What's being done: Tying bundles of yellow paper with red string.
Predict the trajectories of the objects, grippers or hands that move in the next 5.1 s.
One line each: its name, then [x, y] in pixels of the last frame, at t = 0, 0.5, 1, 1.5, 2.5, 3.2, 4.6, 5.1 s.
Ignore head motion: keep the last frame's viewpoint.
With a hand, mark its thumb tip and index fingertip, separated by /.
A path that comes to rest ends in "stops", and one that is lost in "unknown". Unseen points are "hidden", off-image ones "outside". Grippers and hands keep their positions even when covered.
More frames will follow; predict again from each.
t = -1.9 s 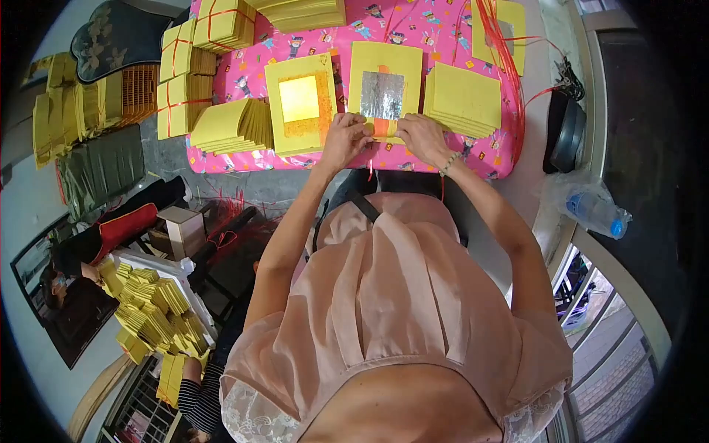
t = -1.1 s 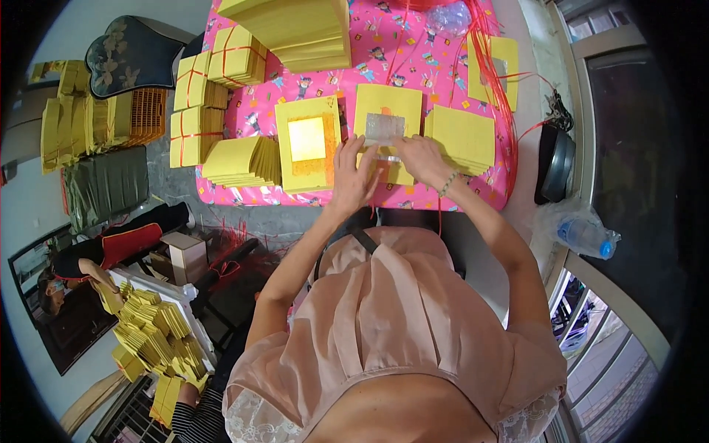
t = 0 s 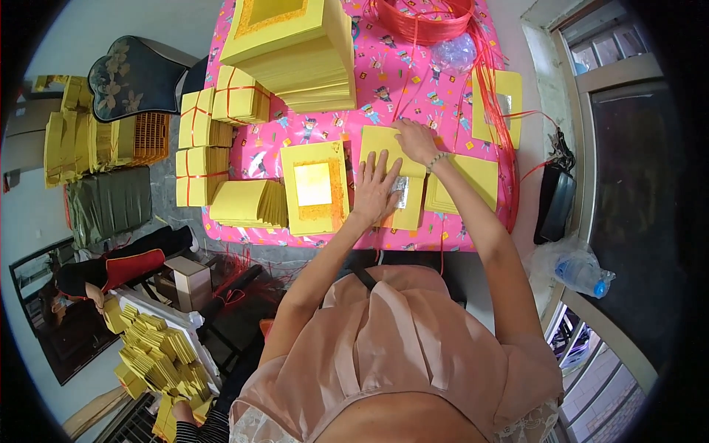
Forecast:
yellow paper sheet with silver foil: [393, 153] [392, 152] [394, 153] [394, 154] [393, 153] [381, 140] [456, 183] [454, 181]
stack of folded yellow paper: [468, 184] [468, 184] [468, 184] [468, 184] [468, 184] [468, 184] [454, 188] [452, 186]
left hand: [397, 194]/[399, 159] [398, 199]/[399, 163] [399, 204]/[399, 169] [401, 205]/[400, 167] [381, 189]/[379, 160] [356, 153]/[342, 142] [438, 198]/[422, 181] [439, 191]/[436, 191]
right hand: [397, 137]/[394, 127] [396, 139]/[393, 129] [401, 174]/[404, 167] [403, 175]/[406, 169] [390, 179]/[400, 167] [398, 157]/[413, 139] [474, 198]/[489, 188] [472, 196]/[468, 189]

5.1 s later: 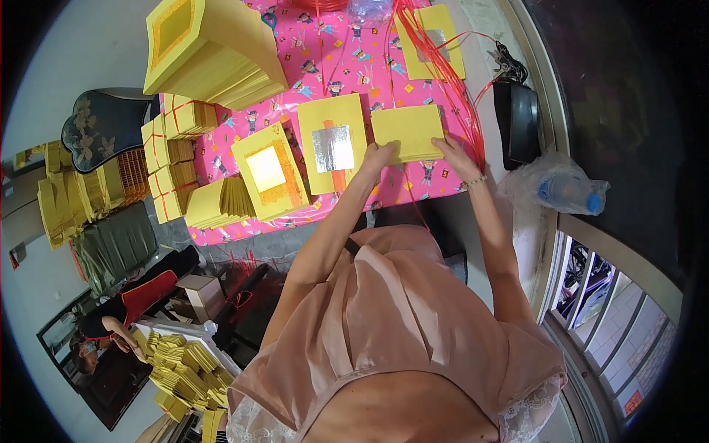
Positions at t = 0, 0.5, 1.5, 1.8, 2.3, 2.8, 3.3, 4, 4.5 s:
stack of folded yellow paper: [218, 203] [218, 203] [218, 203] [218, 203] [227, 197] [231, 195] [219, 216] [379, 137] [403, 130]
stack of folded yellow paper: [408, 135] [407, 138] [419, 129] [425, 127] [425, 127] [425, 127] [425, 127] [425, 127] hidden
left hand: [395, 143]/[395, 144] [399, 148]/[396, 147] [400, 159]/[401, 136] [276, 184]/[266, 181] [216, 199]/[225, 200] [229, 199]/[234, 200] [218, 227]/[215, 217] [373, 126]/[385, 110] [401, 119]/[401, 125]
right hand: [432, 140]/[429, 135] [430, 138]/[429, 132] [419, 149]/[423, 140] [421, 144]/[424, 137] [425, 142]/[429, 139] [424, 142]/[430, 141] [425, 143]/[429, 139] [412, 157]/[421, 138] [408, 157]/[432, 137]

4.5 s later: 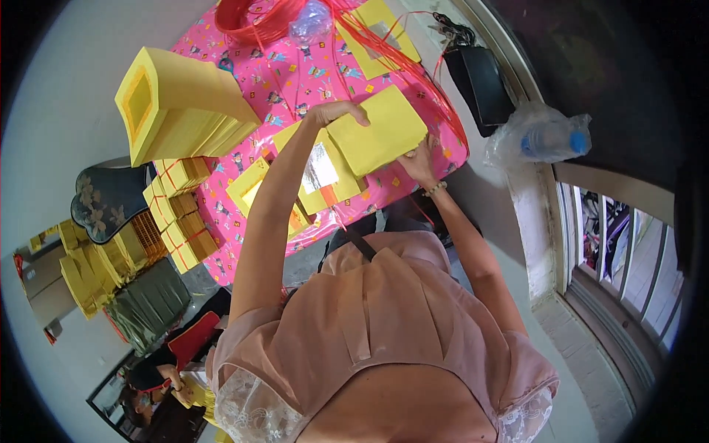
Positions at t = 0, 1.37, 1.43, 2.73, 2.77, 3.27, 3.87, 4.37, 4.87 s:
left hand: [367, 122]/[372, 126] [339, 117]/[326, 111] [329, 125]/[328, 124] [338, 133]/[358, 123] [337, 132]/[354, 123] [337, 133]/[354, 121] [334, 125]/[352, 121] [341, 83]/[360, 101] [367, 86]/[379, 102]
right hand: [391, 154]/[409, 128] [407, 116]/[400, 118] [408, 115]/[400, 118] [411, 118]/[399, 119] [408, 117]/[397, 117] [410, 117]/[400, 117] [407, 117]/[398, 114] [431, 107]/[423, 95] [413, 154]/[419, 145]

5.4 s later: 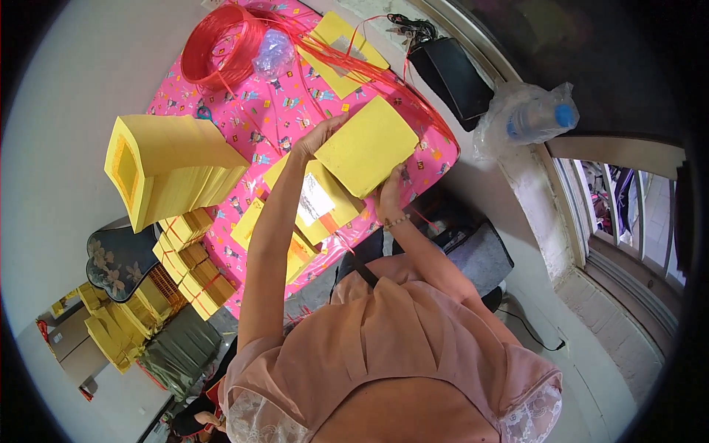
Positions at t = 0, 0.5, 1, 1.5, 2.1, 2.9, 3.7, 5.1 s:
length of red string: hidden hidden hidden [407, 71] [400, 61] [402, 62] [415, 95] [386, 154]
left hand: [347, 116]/[361, 122] [352, 114]/[367, 118] [344, 109]/[360, 117] [309, 108]/[315, 102] [391, 47]/[381, 35] [411, 39]/[400, 35] [418, 24]/[414, 19] [356, 123]/[379, 125]
right hand: [401, 165]/[390, 155] [403, 160]/[393, 153] [417, 155]/[418, 145] [401, 97]/[410, 88] [395, 83]/[400, 87] [397, 90]/[402, 90] [444, 121]/[442, 116] [425, 158]/[408, 153]

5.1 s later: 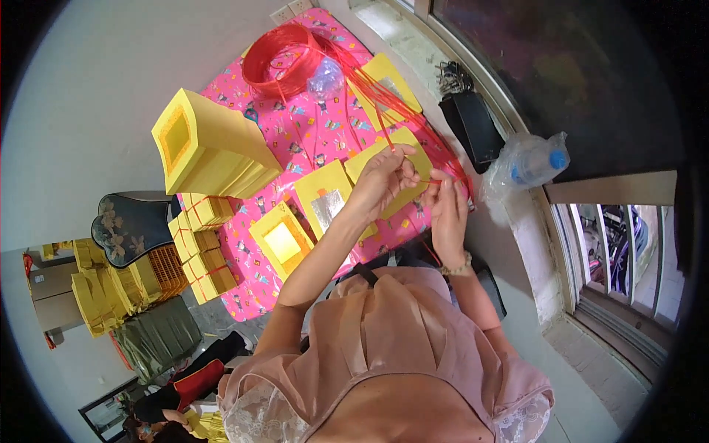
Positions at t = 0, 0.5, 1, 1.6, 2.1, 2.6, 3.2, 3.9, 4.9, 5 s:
stack of folded yellow paper: [397, 166] [397, 166] [397, 166] [396, 173] [393, 177] [387, 167] [315, 179] [274, 206] [290, 220] [290, 218]
length of red string: [412, 175] [385, 169] [390, 175] [388, 184] [381, 191] [371, 195] [382, 113] [289, 166] [309, 170] [313, 171]
left hand: [393, 145]/[411, 151] [351, 116]/[359, 120] [373, 138]/[371, 144] [384, 152]/[382, 156] [387, 143]/[388, 148] [365, 145]/[372, 148] [293, 154]/[301, 148] [299, 207]/[299, 197] [316, 176]/[314, 171] [317, 176]/[313, 170]
right hand: [443, 184]/[429, 178] [425, 204]/[417, 206] [416, 208]/[410, 211] [409, 205]/[403, 209] [412, 210]/[406, 210] [429, 184]/[419, 184] [370, 125]/[364, 134] [309, 149]/[313, 154] [315, 172]/[315, 166] [318, 176]/[319, 172]

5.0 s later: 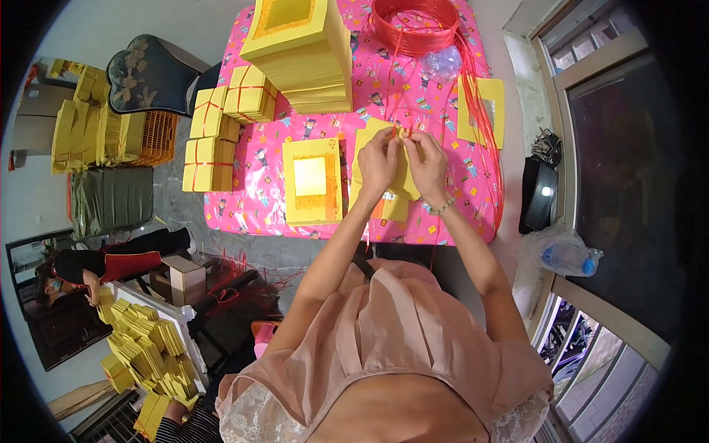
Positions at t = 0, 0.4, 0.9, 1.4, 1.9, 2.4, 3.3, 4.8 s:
length of red string: [399, 133] [408, 137] [408, 149] [404, 141] [400, 146] [397, 157] [393, 161] [391, 164]
left hand: [397, 139]/[394, 132] [399, 142]/[400, 133] [399, 140]/[399, 135] [397, 162]/[402, 151] [392, 169]/[396, 159] [390, 167]/[394, 161] [343, 139]/[351, 145] [334, 144]/[344, 145]
right hand: [405, 142]/[407, 139] [408, 147]/[410, 142] [407, 135]/[412, 131] [409, 130]/[415, 132] [410, 128]/[416, 130] [440, 168]/[438, 169] [424, 177]/[422, 180] [433, 160]/[428, 158]

